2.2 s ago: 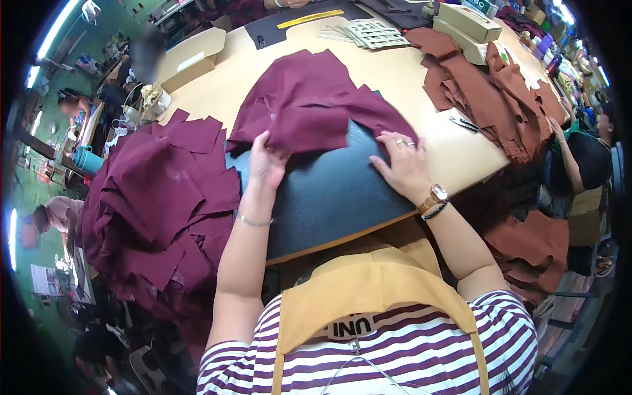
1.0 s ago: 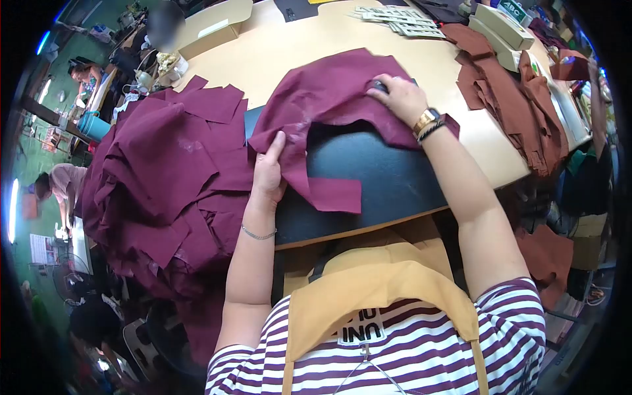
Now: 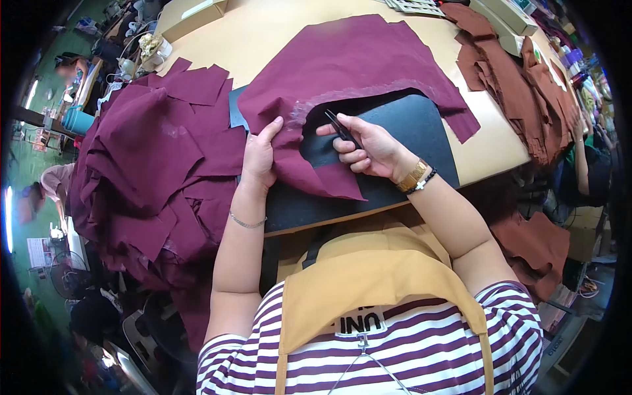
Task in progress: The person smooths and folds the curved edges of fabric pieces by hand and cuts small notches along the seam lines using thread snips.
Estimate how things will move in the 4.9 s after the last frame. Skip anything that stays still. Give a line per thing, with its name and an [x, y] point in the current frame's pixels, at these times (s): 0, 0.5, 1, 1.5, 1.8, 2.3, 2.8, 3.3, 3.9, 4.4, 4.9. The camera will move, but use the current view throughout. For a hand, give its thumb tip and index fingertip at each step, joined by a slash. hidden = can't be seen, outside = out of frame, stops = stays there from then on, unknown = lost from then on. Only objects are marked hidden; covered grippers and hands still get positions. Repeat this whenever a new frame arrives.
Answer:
maroon fabric piece: [341, 67] [341, 66] [339, 67] [338, 68] [340, 68] [331, 101] [295, 94] [275, 98] [265, 103] stops
black thread snips: [343, 129] [336, 122] [335, 124] [335, 124] [335, 126] [475, 108] [433, 105] [371, 106] stops
right hand: [341, 114]/[321, 130] [334, 108]/[317, 123] [334, 111]/[318, 127] [333, 111]/[318, 128] [335, 112]/[320, 128] [455, 114]/[469, 104] [483, 94]/[482, 100] [371, 93]/[357, 107] [370, 92]/[360, 104] unknown

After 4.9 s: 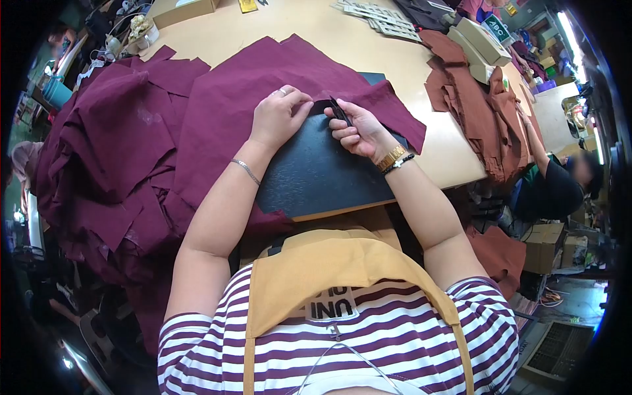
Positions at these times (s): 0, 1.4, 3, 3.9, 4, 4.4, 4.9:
maroon fabric piece: [247, 101] [274, 111] [274, 111] [292, 119] [287, 137] [319, 174] [323, 160]
black thread snips: [340, 113] [424, 127] [435, 122] [442, 131] stops
right hand: [339, 101]/[330, 112] [426, 113]/[410, 118] [435, 123]/[438, 117] [369, 137]/[369, 118] [381, 130]/[380, 118] [418, 93]/[414, 85] [369, 132]/[363, 122]

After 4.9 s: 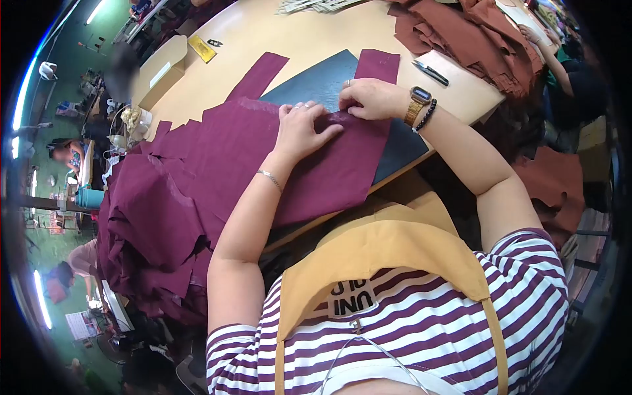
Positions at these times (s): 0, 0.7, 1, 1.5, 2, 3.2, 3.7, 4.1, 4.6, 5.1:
maroon fabric piece: [291, 168] [294, 161] [293, 160] [292, 160] [291, 161] [282, 159] [310, 164] [323, 172] [326, 169] [323, 174]
left hand: [338, 129]/[325, 118] [326, 122]/[331, 114] [320, 119]/[325, 114] [310, 121]/[319, 118] [299, 120]/[307, 118] [258, 144]/[251, 124] [337, 193]/[314, 153] [305, 136]/[298, 120] [295, 153]/[298, 145] [290, 160]/[292, 153]
right hand: [353, 112]/[344, 105] [353, 111]/[347, 107] [357, 105]/[350, 105] [356, 121]/[354, 112] [333, 134]/[329, 114] [365, 140]/[367, 132] [336, 92]/[331, 82] [334, 106]/[325, 98] [338, 109]/[321, 105] [333, 128]/[307, 124]

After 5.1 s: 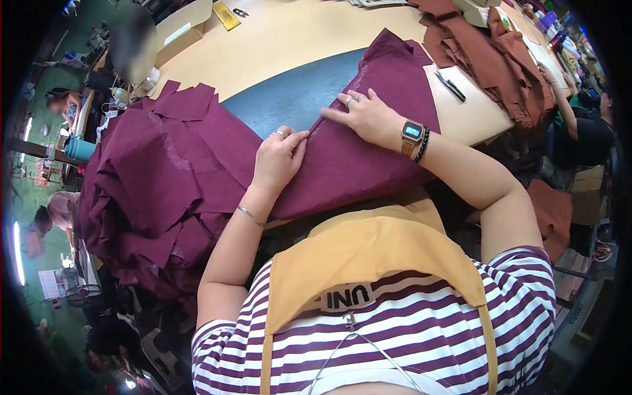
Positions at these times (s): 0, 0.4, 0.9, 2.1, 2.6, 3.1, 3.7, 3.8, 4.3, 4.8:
maroon fabric piece: [346, 158] [350, 152] [343, 171] [331, 176] [332, 173] [322, 183] [153, 347] [168, 380] [231, 327] [231, 327]
left hand: [302, 141]/[305, 134] [305, 141]/[306, 136] [290, 152]/[289, 149] [262, 156]/[266, 153] [260, 155]/[262, 146] [291, 197]/[278, 181] outside outside [226, 276]/[222, 290] [219, 282]/[207, 288]
right hand: [350, 118]/[325, 109] [368, 90]/[353, 75] [330, 141]/[310, 130] [317, 150]/[287, 147] [323, 149]/[295, 145] [313, 169]/[300, 145] [331, 122]/[325, 110] stops

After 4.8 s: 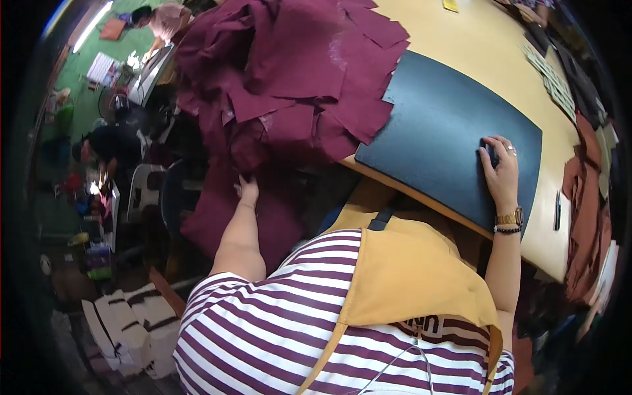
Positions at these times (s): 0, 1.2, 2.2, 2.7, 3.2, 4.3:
black thread snips: [558, 210] [558, 210] [558, 210] [558, 210] [564, 202] [471, 163]
maroon fabric piece: [286, 54] [285, 27] [481, 144] [490, 120] [500, 117] [493, 106]
left hand: [257, 177]/[241, 173] [336, 47]/[324, 33] [404, 139]/[394, 101] [385, 42]/[381, 44] [418, 96]/[409, 91] [437, 123]/[434, 110]
right hand: [484, 150]/[488, 141] [487, 152]/[491, 145] [534, 170]/[551, 166] [569, 164]/[573, 162] [567, 202]/[570, 197] [476, 146]/[455, 149]

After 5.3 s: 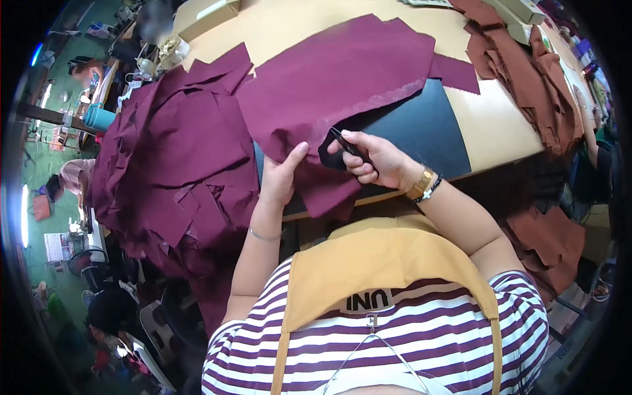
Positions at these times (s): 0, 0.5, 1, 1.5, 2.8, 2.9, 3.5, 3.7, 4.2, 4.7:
black thread snips: [351, 148] [348, 147] [355, 157] hidden [409, 103] [408, 101] [409, 106] [406, 104] [404, 104] [494, 86]
maroon fabric piece: [331, 84] [332, 84] [336, 89] [352, 76] [322, 84] [323, 83] [320, 83] [320, 83] [320, 84] [326, 86]
left hand: [301, 143]/[293, 130] [302, 145]/[295, 131] [303, 153]/[294, 136] [260, 136]/[211, 113] [368, 101]/[365, 99] [368, 102]/[365, 99] [367, 102]/[363, 98] [367, 101]/[364, 97] [368, 101]/[364, 99] [318, 134]/[330, 92]
right hand: [345, 132]/[333, 151] [342, 132]/[331, 149] [344, 140]/[332, 158] [452, 84]/[449, 86] [406, 89]/[394, 101] [405, 88]/[393, 99] [405, 92]/[395, 102] [402, 91]/[393, 102] [401, 89]/[390, 101] [492, 84]/[500, 79]

